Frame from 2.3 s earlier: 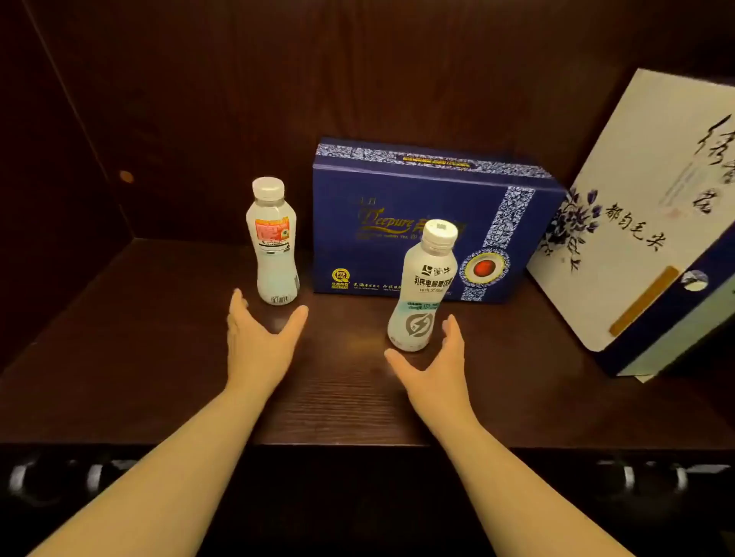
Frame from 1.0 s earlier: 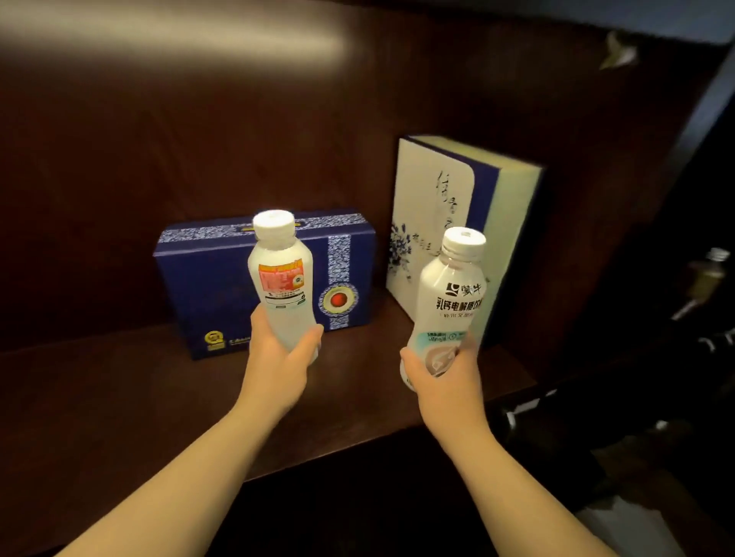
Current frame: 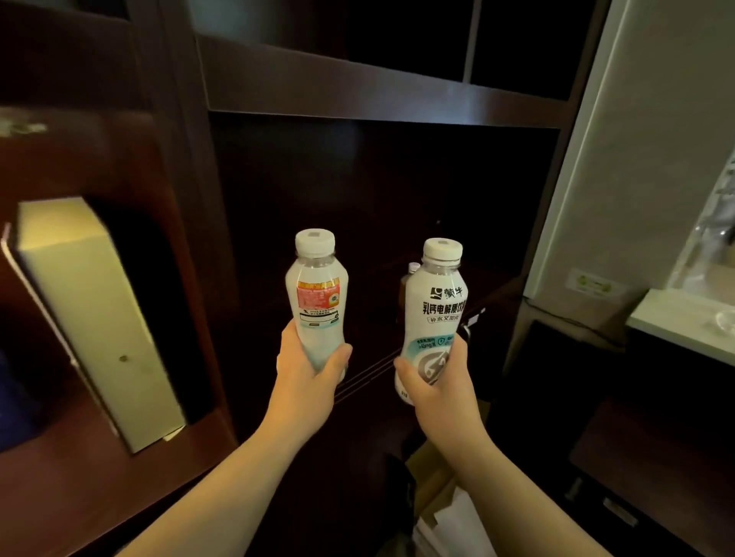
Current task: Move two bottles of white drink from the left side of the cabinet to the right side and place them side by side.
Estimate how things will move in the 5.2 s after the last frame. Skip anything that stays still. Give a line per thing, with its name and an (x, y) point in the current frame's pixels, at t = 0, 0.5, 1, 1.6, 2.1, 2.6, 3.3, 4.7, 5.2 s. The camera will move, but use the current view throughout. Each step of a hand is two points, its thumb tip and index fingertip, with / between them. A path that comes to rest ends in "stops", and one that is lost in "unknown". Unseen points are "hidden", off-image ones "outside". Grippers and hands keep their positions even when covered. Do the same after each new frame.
white drink bottle: (318, 304) (336, 284) (344, 304) (347, 309) (347, 311) (349, 312) (352, 314) (364, 310) (364, 309)
white drink bottle: (433, 319) (398, 292) (388, 300) (384, 301) (383, 301) (384, 302) (384, 301) (395, 298) (395, 298)
left hand: (345, 345)/(312, 313) (353, 314)/(325, 297) (357, 329)/(332, 318) (359, 333)/(338, 320) (362, 339)/(336, 321) (369, 340)/(331, 322) (367, 349)/(342, 328) (381, 344)/(344, 325) (379, 339)/(348, 325)
right hand: (396, 360)/(428, 327) (376, 324)/(397, 299) (375, 330)/(385, 310) (372, 333)/(380, 312) (371, 334)/(378, 315) (372, 335)/(379, 315) (373, 337)/(379, 315) (389, 346)/(394, 318) (404, 329)/(410, 292)

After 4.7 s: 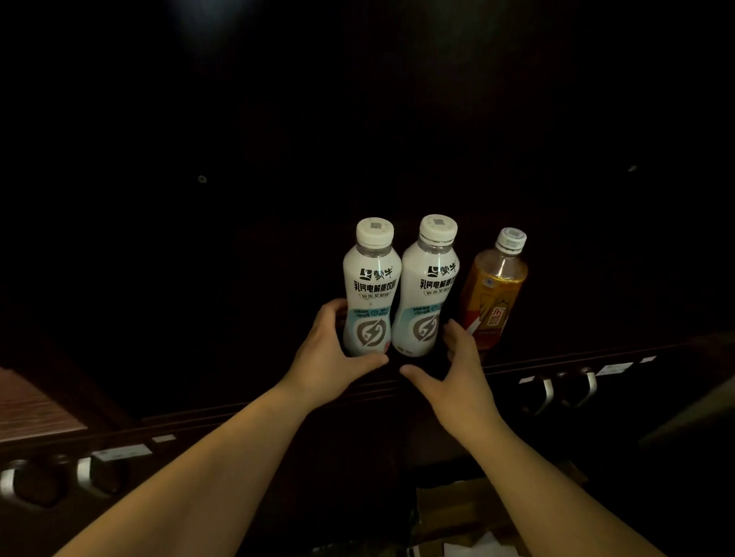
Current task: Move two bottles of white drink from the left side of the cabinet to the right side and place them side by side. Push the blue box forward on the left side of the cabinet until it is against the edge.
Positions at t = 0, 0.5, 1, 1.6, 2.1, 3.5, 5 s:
white drink bottle: (371, 289) (372, 288) (377, 286) (386, 293) (390, 293) (390, 298) hidden
amber tea bottle: (493, 291) (491, 288) (475, 286) (484, 292) (488, 292) (489, 296) hidden
left hand: (386, 357)/(347, 299) (387, 347)/(354, 301) (390, 348)/(359, 302) (401, 357)/(367, 307) (405, 359)/(370, 307) (336, 354)/(312, 310) outside
right hand: (399, 367)/(440, 318) (452, 343)/(497, 282) (447, 342)/(469, 292) (456, 347)/(479, 298) (459, 347)/(481, 298) (449, 389)/(502, 341) outside

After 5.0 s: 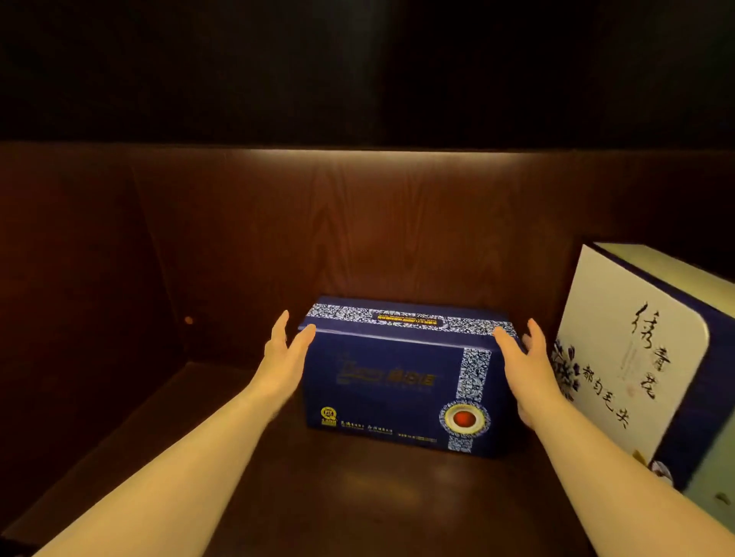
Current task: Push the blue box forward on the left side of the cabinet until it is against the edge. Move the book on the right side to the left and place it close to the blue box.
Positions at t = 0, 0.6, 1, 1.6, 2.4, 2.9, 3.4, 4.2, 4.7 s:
blue gift box: (404, 377) (402, 387) (356, 424) (262, 475) (245, 479) (239, 482) (228, 484) (230, 493) (230, 493)
left hand: (307, 325)/(284, 310) (299, 320)/(313, 326) (199, 354)/(228, 343) (65, 413)/(87, 384) (85, 412)/(118, 412) (88, 412)/(119, 413) (82, 411)/(104, 403) (129, 418)/(135, 374) (524, 284)/(507, 278)
right hand: (494, 326)/(529, 317) (495, 356)/(509, 331) (468, 388)/(490, 354) (372, 446)/(408, 405) (360, 469)/(365, 446) (358, 468)/(360, 440) (365, 460)/(377, 435) (415, 484)/(474, 442) (691, 409)/outside

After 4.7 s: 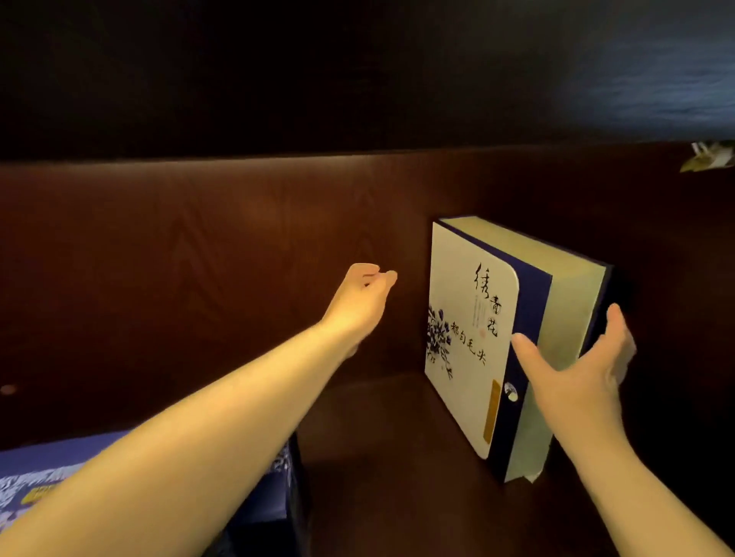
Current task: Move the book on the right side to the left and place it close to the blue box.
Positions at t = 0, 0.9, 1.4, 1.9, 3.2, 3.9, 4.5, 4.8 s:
white and blue book-shaped box: (500, 345) (499, 370) (468, 408) (452, 442) (458, 393) (457, 407) (461, 405) (465, 387)
left hand: (390, 266)/(377, 263) (429, 267)/(413, 266) (360, 336)/(334, 328) (329, 414)/(285, 394) (224, 537)/(261, 398) (323, 482)/(297, 359) (336, 474)/(319, 391) (203, 429)/(174, 351)
right hand: (516, 339)/(615, 306) (543, 370)/(619, 318) (553, 383)/(558, 332) (539, 382)/(540, 349) (503, 459)/(501, 427) (512, 450)/(517, 416) (514, 444)/(516, 420) (529, 446)/(528, 421)

